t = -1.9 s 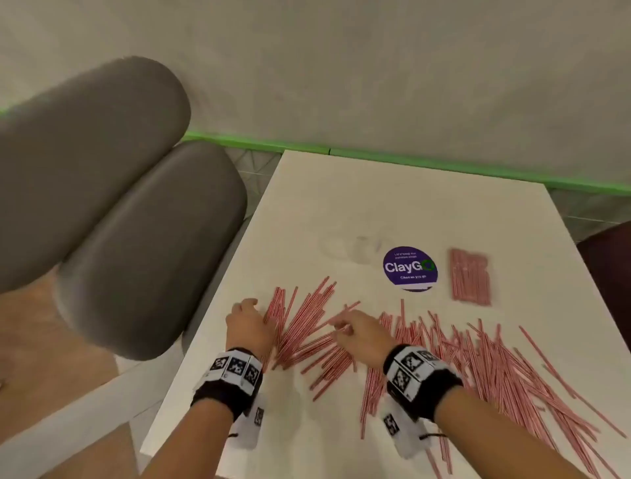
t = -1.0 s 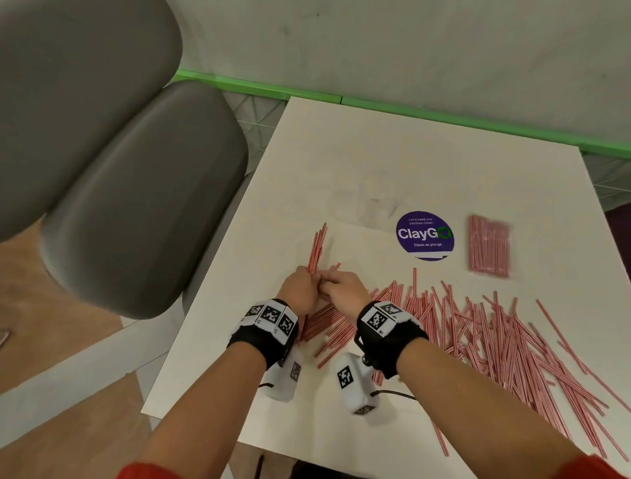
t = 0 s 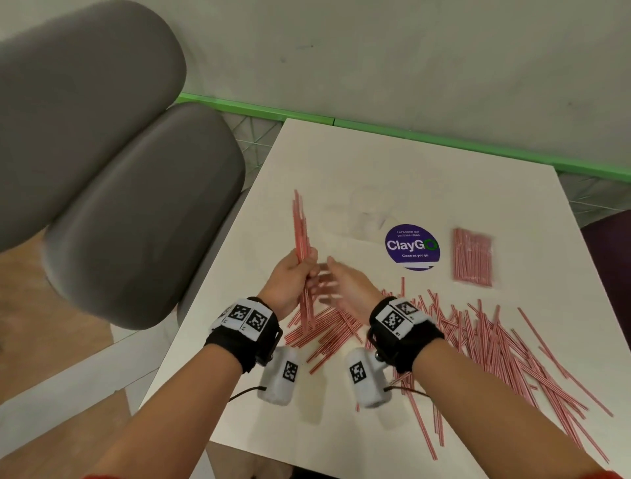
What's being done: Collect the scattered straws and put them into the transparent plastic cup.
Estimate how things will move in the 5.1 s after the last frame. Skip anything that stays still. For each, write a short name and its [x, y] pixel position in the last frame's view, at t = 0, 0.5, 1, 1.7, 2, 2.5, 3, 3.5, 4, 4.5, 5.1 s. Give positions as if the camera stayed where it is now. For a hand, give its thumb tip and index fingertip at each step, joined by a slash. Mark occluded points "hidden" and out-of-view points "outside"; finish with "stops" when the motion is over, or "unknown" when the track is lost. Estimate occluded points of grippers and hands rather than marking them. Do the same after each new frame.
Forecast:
bunch of red straws: [303, 262] [324, 294] [326, 186] [353, 196] [356, 201] [364, 209] stops
bunch of red straws: [325, 334] [325, 334] [325, 334] [325, 334] [325, 334] [325, 334] [339, 322] [339, 321] [341, 307] [326, 269] [338, 316]
left hand: [315, 251]/[319, 257] [347, 265]/[340, 277] [322, 163]/[328, 169] [357, 187]/[355, 191] [365, 200]/[344, 185] [319, 278]/[304, 260] [340, 311]/[327, 302] [345, 308]/[339, 318] [348, 285]/[356, 297] [332, 262]/[333, 253] [359, 291]/[360, 301]
right hand: [325, 257]/[310, 271] [344, 227]/[328, 230] [382, 209]/[388, 196] [362, 211]/[382, 186] [362, 214]/[383, 188] [356, 289]/[367, 272] [350, 320]/[356, 305] [348, 326]/[348, 309] [350, 301]/[347, 288] [358, 273]/[342, 298] [350, 263]/[339, 255]

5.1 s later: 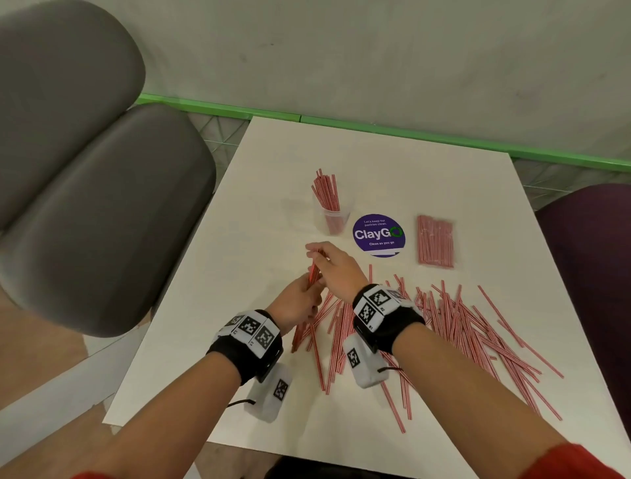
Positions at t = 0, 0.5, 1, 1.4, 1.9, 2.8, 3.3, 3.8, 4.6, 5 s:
bunch of red straws: [307, 304] [315, 316] [312, 318] [300, 280] [285, 264] [306, 249] [308, 252] [307, 244] [322, 184] [331, 191]
left hand: [324, 278]/[325, 288] [322, 315]/[315, 323] [315, 311]/[313, 309] [309, 266]/[316, 267] [284, 246]/[297, 254] [314, 244]/[324, 250] [305, 223]/[308, 222] [301, 215]/[306, 216] [307, 157]/[300, 159] [328, 194]/[327, 174]
right hand: [314, 252]/[304, 245] [336, 282]/[336, 271] [351, 282]/[350, 272] [338, 272]/[335, 272] [337, 265]/[322, 289] [306, 267]/[302, 271] [306, 271]/[312, 282] [300, 255]/[306, 264] [343, 215]/[351, 195] [345, 231]/[349, 200]

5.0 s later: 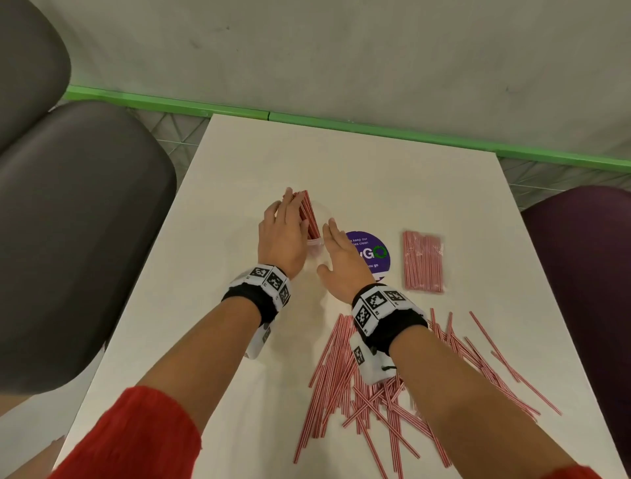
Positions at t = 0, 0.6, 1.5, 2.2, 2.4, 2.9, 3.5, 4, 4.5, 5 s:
bunch of red straws: [332, 380] [332, 380] [341, 358] [313, 326] [310, 311] [307, 301] [321, 342] [313, 347] [270, 219] [298, 206]
left hand: [300, 219]/[298, 193] [328, 342]/[310, 314] [350, 342]/[346, 355] [317, 304]/[325, 315] [309, 287]/[316, 296] [312, 290]/[310, 292] [348, 332]/[337, 348] [340, 318]/[334, 335] [266, 194]/[272, 198] [299, 188]/[288, 184]
right hand: [321, 263]/[326, 223] [361, 330]/[365, 316] [355, 354]/[349, 341] [357, 326]/[350, 338] [363, 318]/[339, 340] [359, 304]/[323, 321] [362, 253]/[362, 238] [325, 283]/[307, 276] [330, 241]/[335, 226] [318, 226]/[332, 205]

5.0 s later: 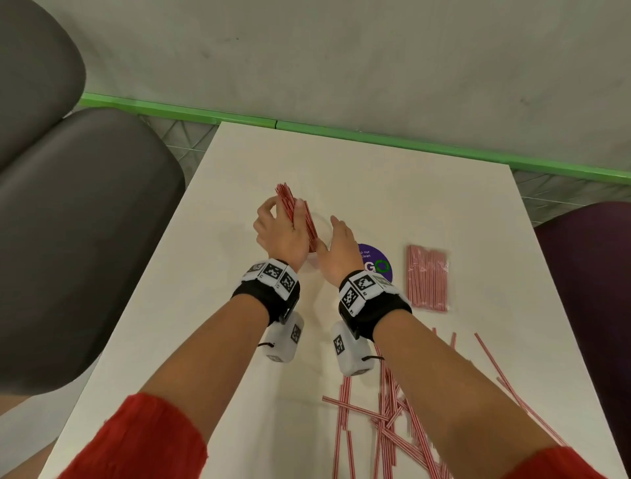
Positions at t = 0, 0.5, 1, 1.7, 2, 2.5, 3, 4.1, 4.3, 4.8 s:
bunch of red straws: hidden hidden hidden [387, 416] [387, 416] [384, 409] [379, 404] [357, 365] [340, 357] [324, 365]
left hand: [298, 200]/[288, 196] [306, 215]/[274, 180] [299, 219]/[285, 192] [349, 399]/[349, 393] [322, 392]/[326, 369] [351, 373]/[334, 359] [377, 364]/[376, 374] [349, 329]/[346, 332] [332, 313]/[337, 317] [319, 325]/[324, 333]
right hand: [317, 239]/[333, 217] [312, 241]/[331, 221] [325, 243]/[342, 229] [399, 366]/[400, 350] [403, 381]/[419, 358] [395, 382]/[416, 369] [382, 374]/[375, 361] [362, 351]/[374, 323] [363, 352]/[372, 333] [358, 471]/[384, 380]

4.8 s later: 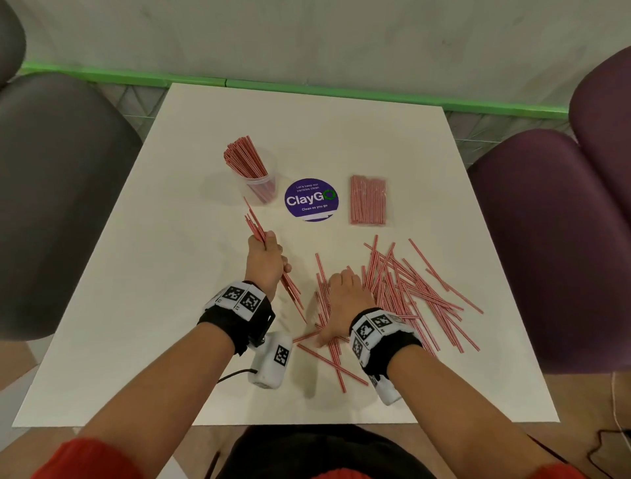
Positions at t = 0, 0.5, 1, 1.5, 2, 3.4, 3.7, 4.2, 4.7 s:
bunch of red straws: [274, 259] [273, 271] [286, 272] [290, 267] [288, 291] [297, 259] [294, 255] [251, 221] [268, 230]
left hand: [269, 230]/[274, 238] [269, 244]/[273, 249] [293, 240]/[292, 250] [290, 234]/[293, 243] [312, 305]/[297, 288] [311, 233]/[307, 236] [305, 233]/[310, 235] [258, 206]/[256, 208] [268, 200]/[282, 212]
right hand: [312, 342]/[333, 279] [333, 289]/[331, 288] [334, 255]/[332, 248] [298, 257]/[308, 236] [336, 311]/[358, 291] [309, 235]/[308, 234] [307, 225]/[303, 225] [310, 232]/[280, 261] [274, 227]/[262, 249]

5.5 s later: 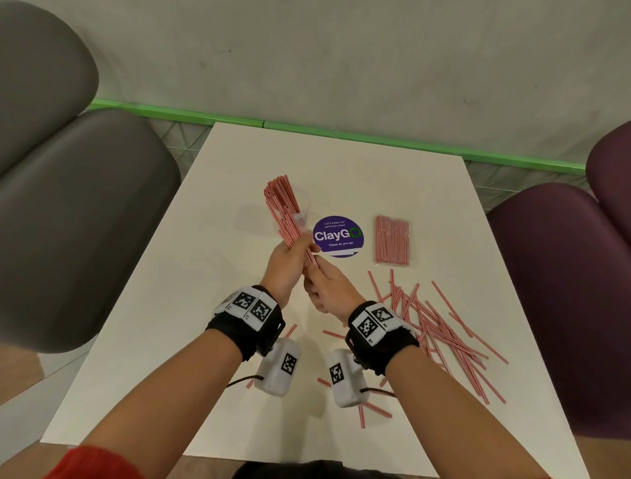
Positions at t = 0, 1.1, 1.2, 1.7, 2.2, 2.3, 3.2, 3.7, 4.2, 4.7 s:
bunch of red straws: [301, 250] [278, 253] [279, 253] [290, 245] [276, 206] [275, 194] [286, 195] hidden hidden hidden
loose pile of red straws: [434, 331] [434, 331] [434, 331] [434, 331] hidden hidden hidden [406, 339] [407, 333] [390, 339]
single red straw: [271, 357] [271, 357] [271, 357] [271, 357] [271, 357] [271, 357] [271, 357] [271, 357] [290, 354] [344, 370]
left hand: [309, 232]/[317, 246] [250, 203]/[266, 214] [251, 203]/[266, 213] [282, 215]/[293, 212] [263, 188]/[264, 188] [253, 176]/[254, 176] [286, 190]/[267, 159] [296, 317]/[275, 290] [300, 337]/[295, 336] [356, 390]/[355, 375]
right hand: [305, 258]/[305, 274] [274, 246]/[275, 266] [274, 246]/[275, 264] [279, 240]/[291, 266] [275, 209]/[285, 230] [278, 198]/[286, 212] [296, 206]/[312, 188] [364, 303]/[384, 282] [367, 346]/[398, 313] [405, 322]/[423, 305]

